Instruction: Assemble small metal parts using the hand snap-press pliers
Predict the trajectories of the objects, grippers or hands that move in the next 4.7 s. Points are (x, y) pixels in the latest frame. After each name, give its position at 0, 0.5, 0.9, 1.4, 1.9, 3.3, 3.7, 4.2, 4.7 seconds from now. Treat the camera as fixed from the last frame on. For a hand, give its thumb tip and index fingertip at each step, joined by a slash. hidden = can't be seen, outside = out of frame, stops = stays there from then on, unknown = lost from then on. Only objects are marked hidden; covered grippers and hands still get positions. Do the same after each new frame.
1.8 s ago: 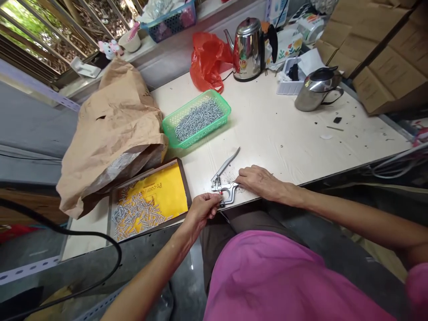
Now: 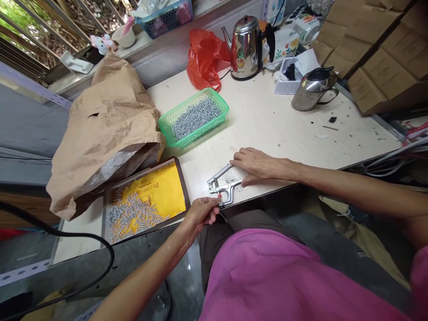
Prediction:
silver snap-press pliers: (223, 185) (234, 177) (235, 177) (220, 179) (214, 190) (217, 190) (220, 186) stops
small metal pin: hidden hidden hidden hidden hidden hidden (205, 193) (215, 198) (216, 201)
left hand: (220, 199)/(219, 206) (237, 185)/(233, 164) (236, 178)/(235, 176) (243, 189)/(244, 177) (257, 203)/(253, 186) (131, 198)/(135, 195) (206, 194)/(205, 195) (217, 197)/(216, 201) (219, 199)/(214, 209)
right hand: (242, 183)/(236, 168) (244, 185)/(237, 168) (239, 174)/(242, 173) (239, 166)/(237, 163) (218, 182)/(217, 182) (229, 178)/(227, 179) (238, 189)/(234, 184) (240, 187)/(233, 185) (240, 192)/(230, 176)

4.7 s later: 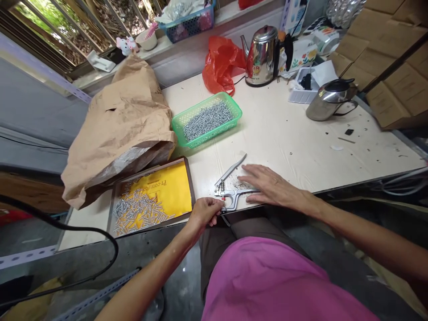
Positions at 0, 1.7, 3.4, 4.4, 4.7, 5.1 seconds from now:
silver snap-press pliers: (229, 191) (246, 186) (246, 184) (223, 183) (224, 182) (227, 195)
left hand: (226, 202)/(220, 212) (253, 198)/(244, 186) (252, 190)/(246, 182) (252, 195)/(247, 181) (257, 196)/(252, 182) (264, 202)/(255, 185)

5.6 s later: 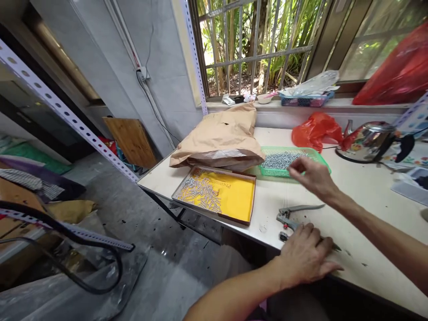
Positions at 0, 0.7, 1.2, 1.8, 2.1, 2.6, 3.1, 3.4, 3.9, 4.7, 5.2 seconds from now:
silver snap-press pliers: (292, 224) (293, 227) (293, 218) (298, 220) (298, 220) (298, 222) (300, 223) (297, 222) (297, 223) (317, 225) (296, 215)
left hand: (346, 272)/(330, 241) (222, 191)/(224, 193) (219, 188)/(218, 192) (307, 228)/(294, 229) (305, 229)/(294, 232) (301, 229)/(293, 233) (302, 234)/(294, 236) (302, 234)/(294, 236) (297, 225)/(291, 232) (319, 230)/(315, 226) (322, 239)/(329, 232)
right hand: (288, 170)/(288, 170) (321, 244)/(313, 233) (312, 231)/(306, 223) (319, 230)/(311, 224) (319, 230)/(310, 224) (320, 228)/(313, 225) (315, 233)/(313, 217) (319, 235)/(309, 202) (321, 233)/(321, 219) (324, 232)/(327, 230) (324, 225)/(324, 219)

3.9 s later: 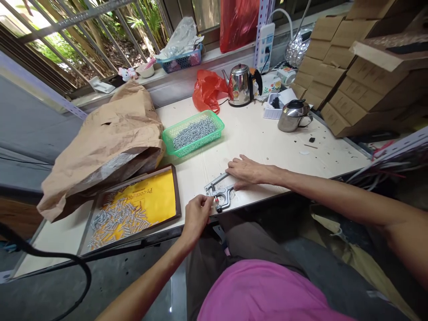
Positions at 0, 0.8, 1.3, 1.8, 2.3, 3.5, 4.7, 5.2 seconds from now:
silver snap-press pliers: (219, 191) (232, 183) (216, 185) (208, 196) (212, 200) (209, 197) (216, 194) (217, 193)
small metal pin: hidden hidden hidden hidden hidden (133, 211) (199, 202) (210, 203)
left hand: (215, 196)/(214, 204) (232, 187)/(231, 184) (235, 193)/(237, 184) (249, 204)/(246, 192) (249, 215)/(244, 197) (134, 214)/(137, 214) (204, 202)/(201, 205) (213, 200)/(208, 208)

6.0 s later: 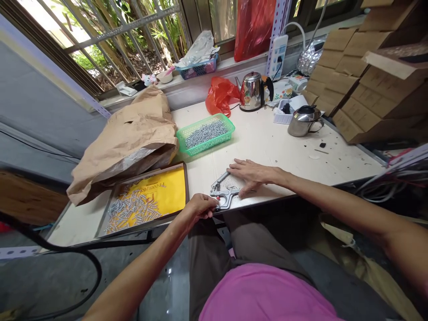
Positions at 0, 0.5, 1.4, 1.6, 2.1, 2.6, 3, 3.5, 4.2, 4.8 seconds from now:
silver snap-press pliers: (225, 191) (224, 190) (236, 182) (236, 182) (222, 189) (218, 203) (216, 194) (216, 194) (223, 190) (224, 190)
left hand: (225, 203)/(216, 207) (220, 199)/(215, 205) (238, 184)/(235, 184) (237, 183)/(235, 183) (256, 200)/(255, 188) (264, 219)/(256, 197) (189, 192)/(195, 185) (164, 194)/(168, 195) (219, 195)/(214, 201) (222, 198)/(214, 205)
right hand: (240, 198)/(227, 171) (238, 192)/(227, 178) (241, 182)/(242, 180) (240, 182)/(240, 178) (237, 166)/(237, 166) (208, 208)/(211, 209) (184, 123)/(181, 121) (231, 184)/(228, 182) (236, 191)/(233, 189) (236, 191)/(234, 189)

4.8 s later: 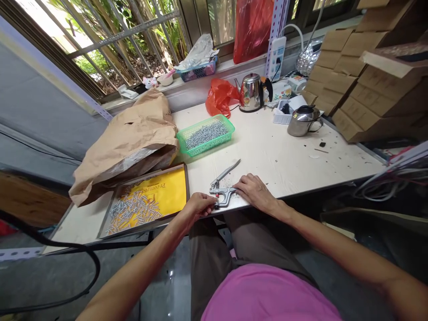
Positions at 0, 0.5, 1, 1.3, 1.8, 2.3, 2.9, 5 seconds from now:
silver snap-press pliers: (224, 190) (224, 190) (224, 190) (223, 190) (230, 182) (236, 184) (222, 192) (225, 194)
left hand: (223, 198)/(215, 205) (222, 198)/(216, 206) (220, 200)/(215, 206) (220, 199)/(215, 208) (234, 193)/(231, 178) (237, 189)/(234, 186) (255, 202)/(253, 193) (144, 209)/(147, 208)
right hand: (236, 191)/(234, 189) (238, 198)/(226, 171) (237, 193)/(228, 173) (237, 192)/(227, 175) (241, 194)/(229, 171) (239, 186)/(242, 186) (240, 170)/(240, 171) unknown

